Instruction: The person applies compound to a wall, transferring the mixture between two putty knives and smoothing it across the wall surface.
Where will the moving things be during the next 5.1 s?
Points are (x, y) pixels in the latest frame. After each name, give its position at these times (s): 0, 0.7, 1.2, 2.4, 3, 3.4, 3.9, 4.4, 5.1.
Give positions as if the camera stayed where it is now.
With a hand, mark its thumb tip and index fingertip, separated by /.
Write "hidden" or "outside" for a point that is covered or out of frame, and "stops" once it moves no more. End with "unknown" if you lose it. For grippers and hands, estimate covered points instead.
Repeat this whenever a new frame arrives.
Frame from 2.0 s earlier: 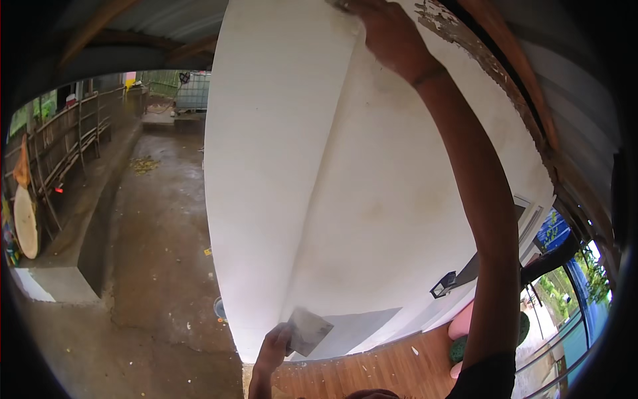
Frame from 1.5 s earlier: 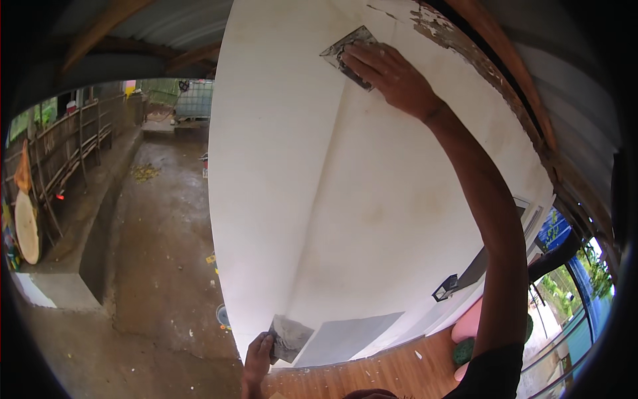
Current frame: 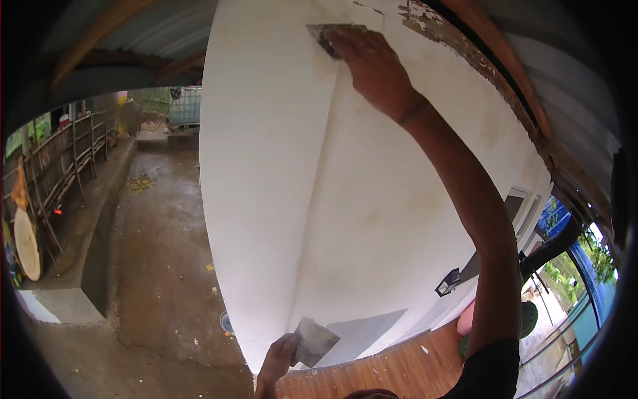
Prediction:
wide metal putty knife: (334, 38) (326, 109) (320, 103) (327, 56) (315, 90) (342, 32) (330, 69) (322, 147) (366, 17)
wide metal putty knife: (313, 342) (306, 344) (311, 345) (310, 346) (309, 346) (308, 347) (301, 348) (306, 350) (294, 355)
left hand: (295, 339)/(303, 343) (286, 341)/(295, 344) (292, 342)/(301, 347) (292, 342)/(299, 346) (291, 342)/(298, 347) (289, 345)/(295, 349) (282, 346)/(289, 350) (286, 347)/(294, 351) (274, 352)/(282, 355)
right hand: (357, 57)/(333, 34) (343, 125)/(319, 109) (330, 124)/(315, 103) (340, 75)/(324, 53) (326, 111)/(316, 91) (359, 52)/(344, 29) (342, 90)/(328, 67) (337, 153)/(318, 136) (371, 30)/(368, 22)

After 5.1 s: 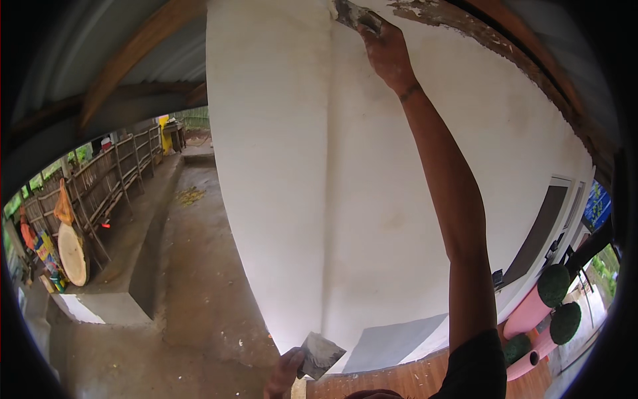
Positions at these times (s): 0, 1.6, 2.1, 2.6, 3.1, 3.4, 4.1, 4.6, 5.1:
wide metal putty knife: (355, 15) (370, 130) (334, 151) (331, 171) (321, 150) (318, 148) (323, 108) (324, 25) (318, 148)
wide metal putty knife: (320, 356) (326, 352) (320, 362) (325, 361) (325, 359) (332, 356) (332, 355) (341, 356) (332, 355)
left hand: (300, 352)/(309, 355) (306, 351)/(314, 354) (302, 358)/(310, 361) (309, 356)/(316, 362) (309, 354)/(318, 359) (315, 350)/(322, 357) (315, 349)/(323, 356) (323, 351)/(330, 354) (316, 349)/(324, 354)
right hand: (362, 28)/(359, 19) (383, 142)/(370, 127) (356, 154)/(335, 143) (351, 174)/(325, 161) (347, 150)/(315, 140) (332, 163)/(314, 145) (346, 120)/(320, 104) (342, 28)/(320, 10) (341, 152)/(311, 136)

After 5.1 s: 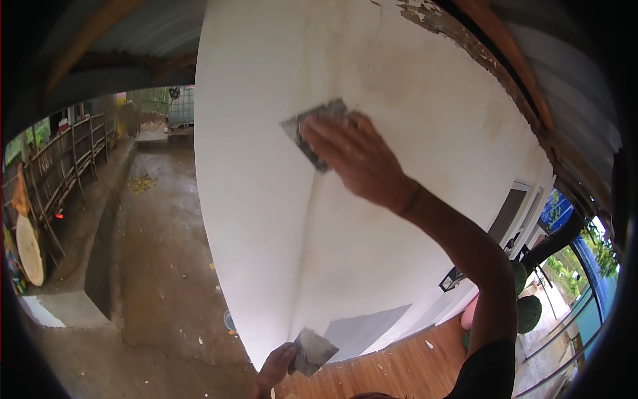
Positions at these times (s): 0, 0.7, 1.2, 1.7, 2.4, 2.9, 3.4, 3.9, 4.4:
wide metal putty knife: (316, 133) (337, 42) (325, 102) (383, 7) (417, 93) (391, 308) (387, 308) (366, 303) (364, 280)
wide metal putty knife: (312, 351) (313, 348) (314, 349) (306, 353) (313, 341) (330, 327) (334, 319) (334, 320) (289, 332)
left hand: (295, 347)/(302, 352) (295, 346)/(302, 351) (295, 346)/(302, 352) (287, 350)/(294, 352) (289, 340)/(297, 342) (300, 336)/(302, 326) (305, 321)/(312, 323) (310, 323)/(314, 325) (266, 337)/(270, 335)
right hand: (339, 140)/(312, 119) (356, 63)/(330, 35) (335, 123)/(318, 98) (388, 18)/(387, 11) (434, 123)/(419, 110) (408, 305)/(400, 309) (407, 309)/(392, 308) (381, 312)/(365, 303) (380, 291)/(370, 282)

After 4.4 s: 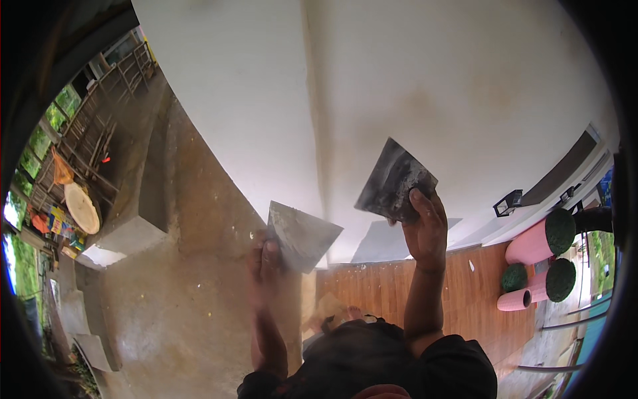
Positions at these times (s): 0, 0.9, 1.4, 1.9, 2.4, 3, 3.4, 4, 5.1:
wide metal putty knife: (396, 182) (390, 136) hidden hidden hidden outside outside outside (366, 229)
wide metal putty knife: (301, 236) (316, 254) (293, 269) (285, 277) (285, 280) (287, 280) (289, 280) (293, 279) (306, 277)
left hand: (272, 242)/(281, 238) (285, 259)/(295, 254) (264, 272)/(277, 269) (258, 282)/(270, 284) (258, 285)/(270, 286) (261, 283)/(273, 286) (263, 282)/(274, 275) (265, 281)/(277, 278) (283, 278)/(292, 279)
right hand: (414, 200)/(404, 185) (412, 151)/(407, 134) unknown

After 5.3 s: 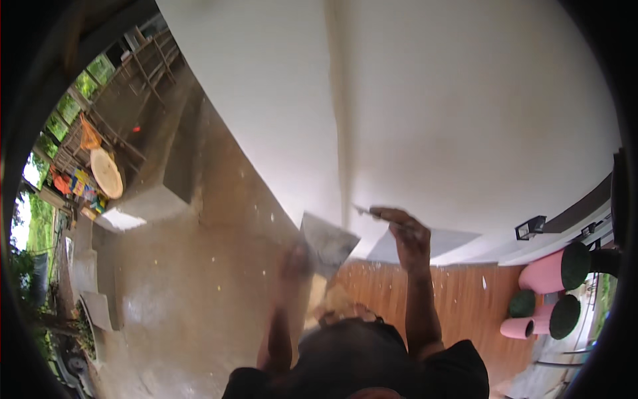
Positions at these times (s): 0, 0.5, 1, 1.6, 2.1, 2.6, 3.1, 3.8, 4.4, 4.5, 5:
wide metal putty knife: (384, 218) (368, 219) hidden outside (330, 29) hidden hidden hidden hidden hidden outside
wide metal putty knife: (327, 244) (334, 237) (316, 243) (320, 247) (315, 251) (308, 251) (314, 248) (316, 248) (322, 250) (326, 252) (320, 247)
left hand: (303, 253)/(312, 249) (297, 244)/(305, 244) (290, 242)/(304, 246) (296, 242)/(307, 247) (292, 245)/(303, 250) (287, 250)/(299, 249) (290, 247)/(302, 248) (292, 245)/(304, 250) (299, 246)/(310, 249) (302, 246)/(313, 250) (297, 244)/(307, 248)

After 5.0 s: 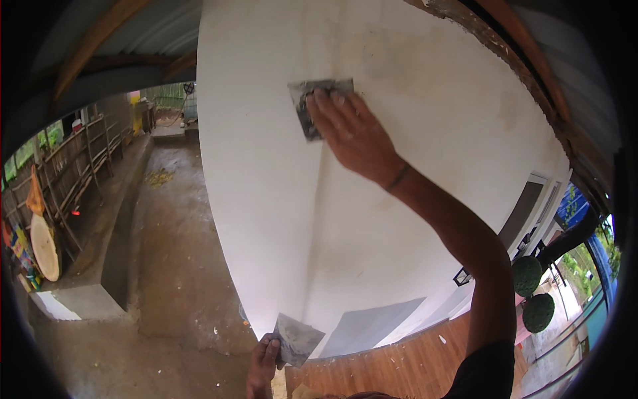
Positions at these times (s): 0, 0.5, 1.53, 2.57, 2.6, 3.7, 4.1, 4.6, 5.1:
wide metal putty knife: (319, 107) (380, 4) (362, 19) (351, 101) (351, 104) (352, 306) (362, 305) (373, 311) (352, 308)
wide metal putty knife: (296, 339) (298, 342) (292, 347) (289, 348) (289, 349) (287, 353) (298, 342) (312, 337) (325, 331)
left hand: (275, 340)/(284, 342) (273, 343)/(281, 343) (272, 348)/(281, 346) (270, 351)/(278, 353) (270, 351)/(278, 353) (270, 356)/(275, 353) (280, 350)/(274, 343) (291, 345)/(286, 341) (307, 344)/(305, 337)
right hand: (331, 123)/(315, 100) (388, 16)/(385, 4) (368, 29)/(361, 18) (355, 110)/(346, 94) (354, 113)/(346, 96) (355, 315)/(354, 312) (366, 314)/(360, 309) (387, 310)/(371, 309) (359, 314)/(352, 310)

